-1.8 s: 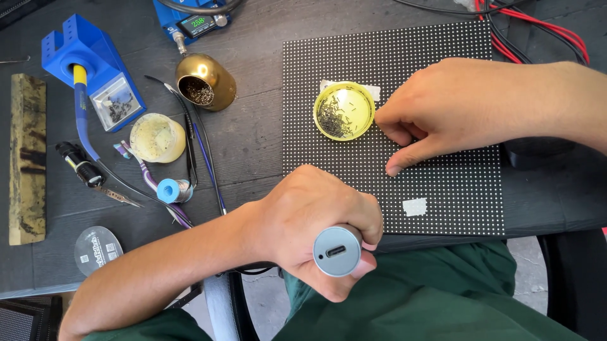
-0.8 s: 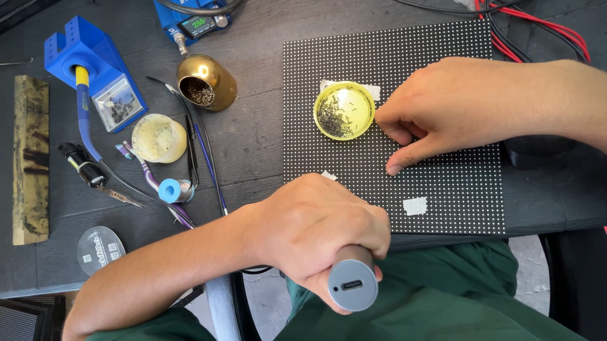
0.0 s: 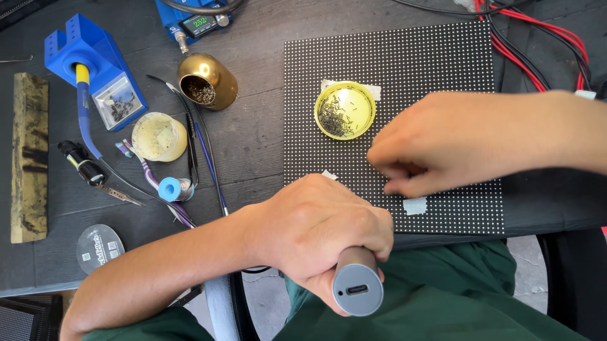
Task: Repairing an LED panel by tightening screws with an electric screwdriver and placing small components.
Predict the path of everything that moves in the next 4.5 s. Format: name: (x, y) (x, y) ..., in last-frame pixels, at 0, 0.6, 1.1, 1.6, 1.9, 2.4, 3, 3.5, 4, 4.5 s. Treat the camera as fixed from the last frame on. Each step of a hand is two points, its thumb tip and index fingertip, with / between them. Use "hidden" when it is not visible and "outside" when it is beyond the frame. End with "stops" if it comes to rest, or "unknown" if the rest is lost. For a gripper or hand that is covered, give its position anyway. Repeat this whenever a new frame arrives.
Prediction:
silver electric screwdriver: (358, 282) (357, 282) (354, 280) (343, 282) (317, 293) (239, 206) (253, 206) (282, 236) (275, 187) (277, 214)
left hand: (380, 286)/(375, 251) (379, 289)/(375, 250) (377, 292)/(375, 250) (377, 284)/(367, 250) (358, 294)/(357, 256) (288, 236)/(292, 212) (282, 237)/(303, 226) (290, 280)/(302, 238) (298, 228)/(316, 234) (308, 238)/(316, 225)
right hand: (393, 191)/(421, 176) (367, 235)/(376, 221) (369, 233)/(376, 220) (363, 241)/(363, 224) (357, 238)/(356, 227) (350, 224)/(356, 222) (368, 136)/(362, 130) (386, 179)/(373, 165) (377, 211)/(379, 186) (380, 222)/(370, 190)

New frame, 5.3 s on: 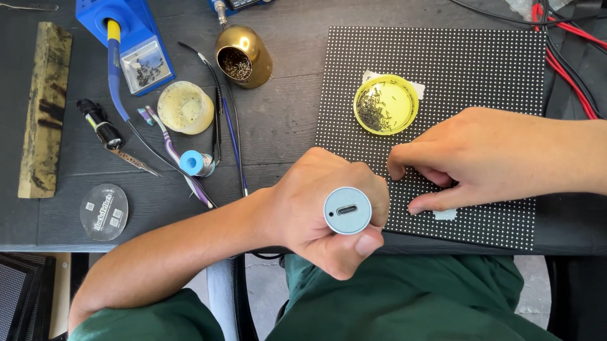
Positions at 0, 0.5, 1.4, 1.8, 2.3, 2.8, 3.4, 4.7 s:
silver electric screwdriver: (347, 210) (348, 237) (357, 252) (353, 248) (349, 238) (350, 238) (307, 195) (284, 200)
left hand: (377, 233)/(375, 219) (378, 246)/(372, 227) (370, 260)/(370, 236) (357, 245)/(368, 235) (367, 241)/(370, 228) (361, 237)/(366, 229) (342, 230)/(342, 215) (315, 229)/(320, 213)
right hand: (418, 217)/(406, 181) (417, 217)/(404, 181) (411, 216)/(405, 186) (384, 223)/(388, 214) (381, 224)/(380, 210) (378, 226)/(385, 210) (360, 234)/(372, 213) (390, 216)/(376, 178)

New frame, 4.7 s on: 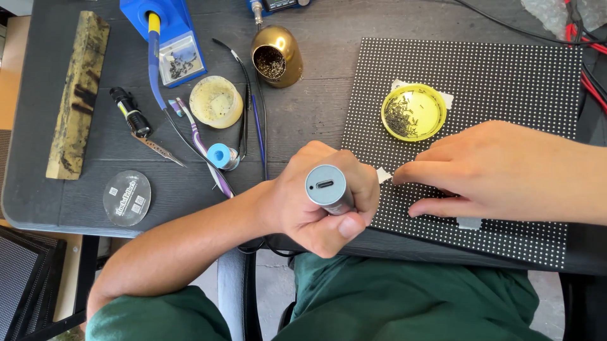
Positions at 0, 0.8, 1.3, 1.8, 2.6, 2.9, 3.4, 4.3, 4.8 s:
silver electric screwdriver: (330, 189) (337, 222) (334, 221) (335, 224) (335, 231) (315, 220) (293, 185) (313, 205) (305, 210)
left hand: (363, 218)/(361, 206) (370, 235)/(368, 218) (372, 236)/(372, 220) (371, 235)/(369, 220) (368, 238)/(367, 223) (353, 240)/(361, 217) (325, 211)/(311, 200) (333, 222)/(337, 210) (336, 225)/(333, 213)
right hand: (416, 219)/(404, 181) (412, 219)/(386, 169) (411, 219)/(387, 173) (414, 220)/(398, 183) (391, 229)/(397, 211) (371, 231)/(376, 216) (358, 220)/(366, 215) (427, 105)/(443, 101) (437, 119)/(448, 114)

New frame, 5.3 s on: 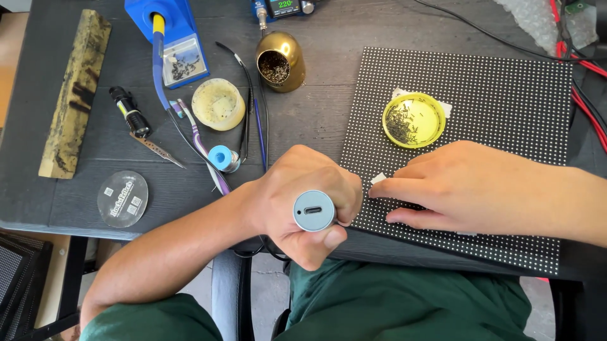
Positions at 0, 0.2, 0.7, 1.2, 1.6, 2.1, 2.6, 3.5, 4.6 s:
silver electric screwdriver: (314, 210) (318, 207) (320, 205) (322, 207) (312, 199) (290, 130) (300, 134) (306, 146) (297, 132)
black plastic grid mask with white tape: (379, 186) (379, 186) (379, 186) (379, 186) (379, 186) (379, 186) (379, 186) (379, 186) (412, 182)
yellow dish of tiny screws: (414, 120) (414, 120) (414, 120) (414, 120) (414, 120) (414, 120) (414, 120) (426, 109) (446, 88)
left hand: (343, 227)/(343, 214) (341, 224)/(341, 214) (338, 225)/(342, 211) (338, 225)/(340, 215) (331, 222)/(335, 208) (298, 154)/(304, 146) (326, 103)/(308, 71) (344, 124)/(325, 109) (380, 222)/(403, 174)
right hand: (393, 223)/(376, 195) (386, 220)/(375, 193) (379, 226)/(369, 200) (376, 230)/(365, 208) (372, 231)/(355, 208) (324, 228)/(345, 214) (333, 209)/(349, 204) (432, 146)/(434, 92) (460, 136)/(478, 51)

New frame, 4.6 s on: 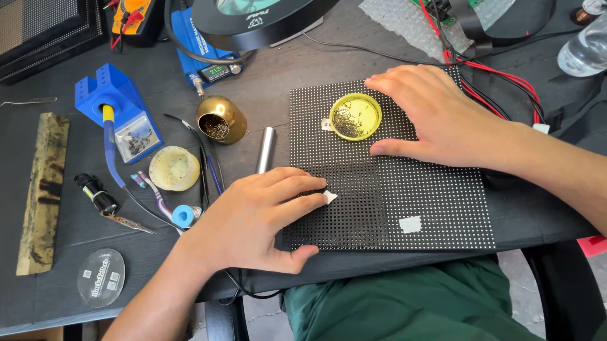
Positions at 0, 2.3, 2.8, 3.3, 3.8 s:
black plastic grid mask with white tape: (334, 207) outside (13, 246) hidden hidden
yellow dish of tiny screws: (356, 117) (339, 109) stops
left hand: (317, 247)/(327, 201) outside outside (233, 215)/(213, 180) (259, 191)/(254, 168)

